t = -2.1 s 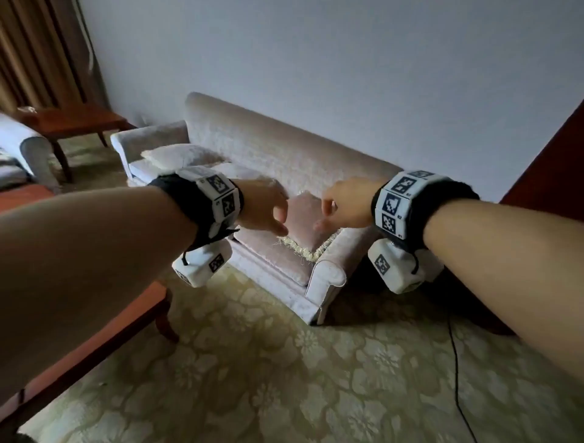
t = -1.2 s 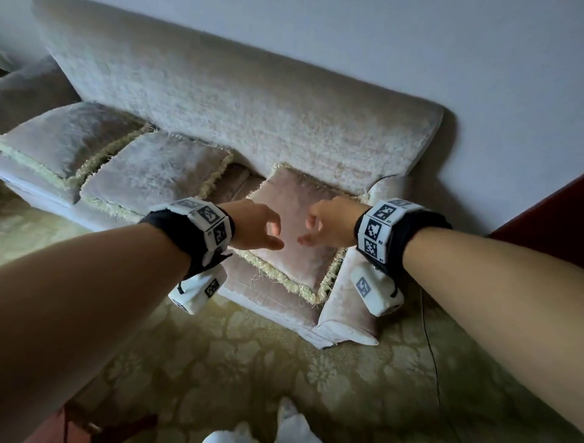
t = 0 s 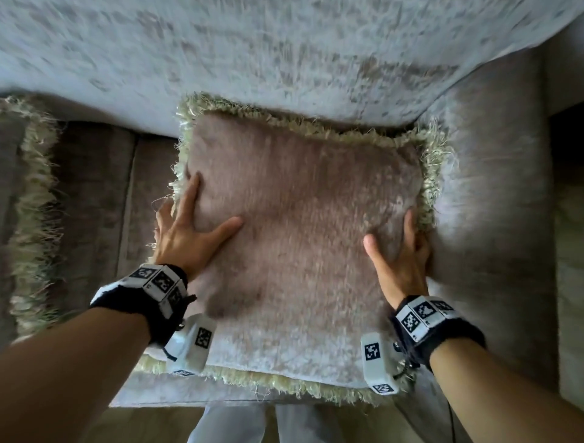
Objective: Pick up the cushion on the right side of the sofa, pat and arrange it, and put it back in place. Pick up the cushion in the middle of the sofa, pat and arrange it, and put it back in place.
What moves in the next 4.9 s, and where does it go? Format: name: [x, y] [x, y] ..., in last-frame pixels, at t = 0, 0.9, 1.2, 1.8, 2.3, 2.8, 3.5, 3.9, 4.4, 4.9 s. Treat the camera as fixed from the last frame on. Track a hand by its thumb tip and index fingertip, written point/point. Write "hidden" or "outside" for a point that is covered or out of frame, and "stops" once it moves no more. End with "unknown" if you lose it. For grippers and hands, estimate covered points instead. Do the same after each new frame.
pinkish velvet fringed cushion: [299, 247] [295, 194] [296, 130] [293, 81] [147, 170] stops
grey-pink velvet fringed cushion: [18, 219] [18, 219] [18, 219] [18, 219] [18, 219] [18, 219] [18, 219] outside outside outside
left hand: [243, 218]/[198, 173] [205, 194]/[131, 127] [185, 179]/[80, 111] [199, 121]/[119, 80] [9, 162]/[28, 152] outside outside outside outside outside
right hand: [363, 233]/[414, 207] [389, 172]/[454, 112] [417, 164]/[497, 100] [401, 126]/[470, 76] [227, 93]/[275, 49] outside outside outside outside outside

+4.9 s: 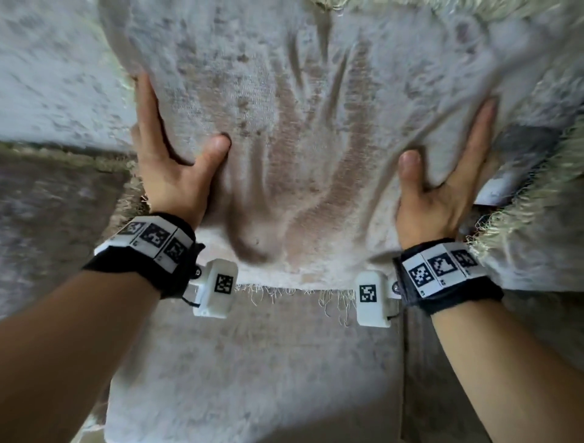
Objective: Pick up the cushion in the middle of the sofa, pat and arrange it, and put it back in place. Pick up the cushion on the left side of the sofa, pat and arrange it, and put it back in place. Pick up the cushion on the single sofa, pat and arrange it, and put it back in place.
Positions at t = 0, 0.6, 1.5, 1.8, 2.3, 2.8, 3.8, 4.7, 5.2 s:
grey-pink velvet fringed cushion: [310, 146] [324, 153] [324, 153] [324, 153] [324, 153] [324, 153] [324, 153] hidden hidden
grey-pink velvet fringed cushion: [50, 228] [50, 228] [50, 228] [50, 228] [50, 228] outside outside hidden hidden
left hand: [221, 134]/[153, 89] [158, 151]/[142, 131] outside outside outside outside outside unknown
right hand: [414, 146]/[487, 112] [370, 150]/[396, 132] outside outside outside/[50, 181] outside/[36, 180] outside unknown

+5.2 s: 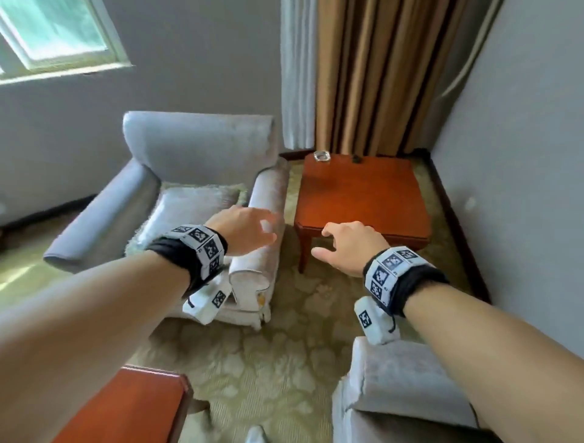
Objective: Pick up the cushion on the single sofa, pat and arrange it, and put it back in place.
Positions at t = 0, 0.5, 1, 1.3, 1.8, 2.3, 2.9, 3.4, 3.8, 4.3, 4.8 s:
mauve velvet fringed cushion: [187, 215] [187, 215] [187, 215] [187, 215] [187, 215] [189, 211] [184, 197] [188, 163] [199, 169] [199, 175] [199, 175]
left hand: [277, 235]/[278, 224] [146, 180]/[150, 174] [142, 150]/[146, 146] [143, 148]/[146, 147] [159, 171]/[162, 172] [171, 202]/[166, 198] [163, 191]/[152, 183] [163, 164]/[148, 158] [172, 172]/[157, 166] [163, 156]/[159, 150] [146, 140]/[149, 138]
right hand: [312, 249]/[322, 236] [174, 173]/[187, 164] [158, 144]/[164, 138] [157, 143]/[163, 138] [173, 170]/[184, 169] [205, 199]/[220, 195] [196, 185]/[213, 180] [199, 159]/[218, 155] [206, 169]/[225, 165] [188, 154]/[201, 149] [160, 134]/[176, 138]

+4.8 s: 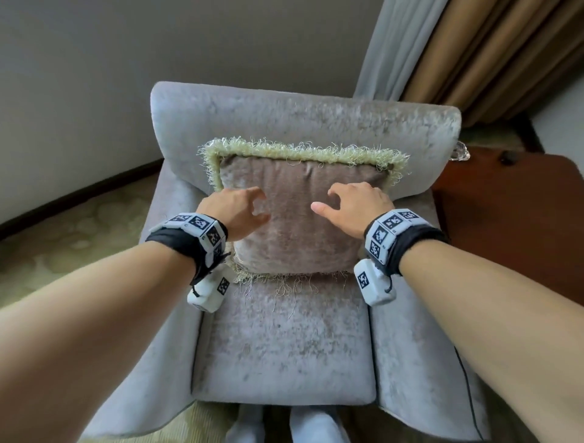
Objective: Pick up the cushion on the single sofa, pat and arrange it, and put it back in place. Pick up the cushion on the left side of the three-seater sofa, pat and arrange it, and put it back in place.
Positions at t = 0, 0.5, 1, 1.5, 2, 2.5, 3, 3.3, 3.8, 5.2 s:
mauve velvet fringed cushion: [297, 210] [297, 210] [297, 210] [297, 210] [300, 200] [299, 195] [299, 189] [300, 191] [307, 191] hidden
left hand: [273, 212]/[267, 195] [275, 236]/[280, 206] [300, 224]/[300, 190] [271, 204]/[249, 184] [263, 211]/[232, 190] [263, 219]/[225, 207] [267, 222]/[233, 222] [263, 222]/[235, 222] [280, 204]/[268, 197] unknown
right hand: [314, 203]/[331, 198] [312, 227]/[330, 209] [338, 216]/[344, 188] [359, 199]/[381, 179] [349, 212]/[373, 195] [335, 195]/[361, 165] [320, 185]/[338, 149] [321, 185]/[340, 151] [360, 193]/[374, 170] unknown

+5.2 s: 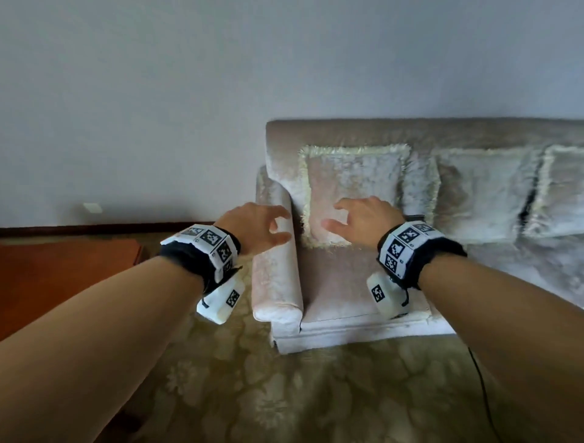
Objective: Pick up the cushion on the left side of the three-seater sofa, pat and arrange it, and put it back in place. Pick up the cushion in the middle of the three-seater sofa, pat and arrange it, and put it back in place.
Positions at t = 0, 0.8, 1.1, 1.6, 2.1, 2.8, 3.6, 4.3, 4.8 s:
grey-pink velvet fringed cushion: [351, 190] [351, 190] [351, 190] [351, 190] [349, 188] [335, 187] [343, 219] stops
left hand: [293, 235]/[291, 217] [361, 170]/[359, 163] [359, 169]/[354, 157] [340, 203]/[322, 188] [343, 198]/[317, 189] [335, 203]/[315, 206] [356, 164]/[351, 165] [482, 158]/[478, 156] [542, 167]/[532, 164]
right hand: [322, 219]/[335, 207] [385, 162]/[394, 162] [380, 166]/[383, 161] [384, 193]/[394, 180] [380, 187]/[388, 182] [369, 167]/[371, 152] [392, 161]/[392, 159] [513, 160]/[518, 165] [573, 166]/[571, 166]

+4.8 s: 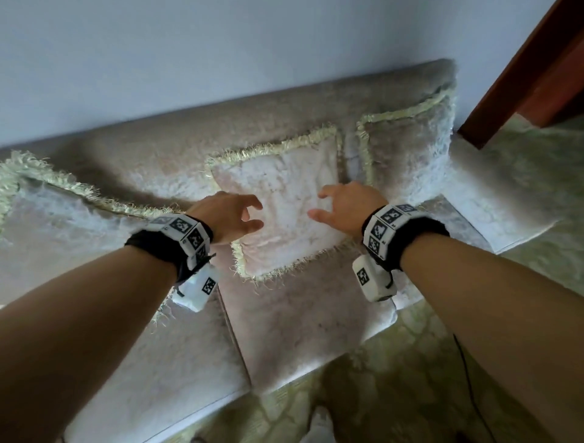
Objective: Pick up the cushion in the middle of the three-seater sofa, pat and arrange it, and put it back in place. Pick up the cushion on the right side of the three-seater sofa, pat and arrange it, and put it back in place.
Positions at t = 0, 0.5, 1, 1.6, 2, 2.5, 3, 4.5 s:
grey-pink velvet fringed cushion: [283, 203] [283, 203] [283, 203] [282, 191] [287, 178] [277, 186] [283, 172] [283, 172]
left hand: [266, 221]/[264, 208] [297, 189]/[290, 168] [271, 200]/[254, 184] [274, 209]/[238, 195] [286, 212]/[252, 219] [273, 209]/[250, 229] [280, 181]/[267, 189] [521, 127]/[504, 117]
right hand: [307, 211]/[322, 196] [329, 184]/[332, 172] [318, 181]/[323, 161] [316, 186]/[327, 169] [314, 157]/[308, 133] [298, 166]/[292, 142] [318, 159]/[317, 154] [553, 119]/[539, 109]

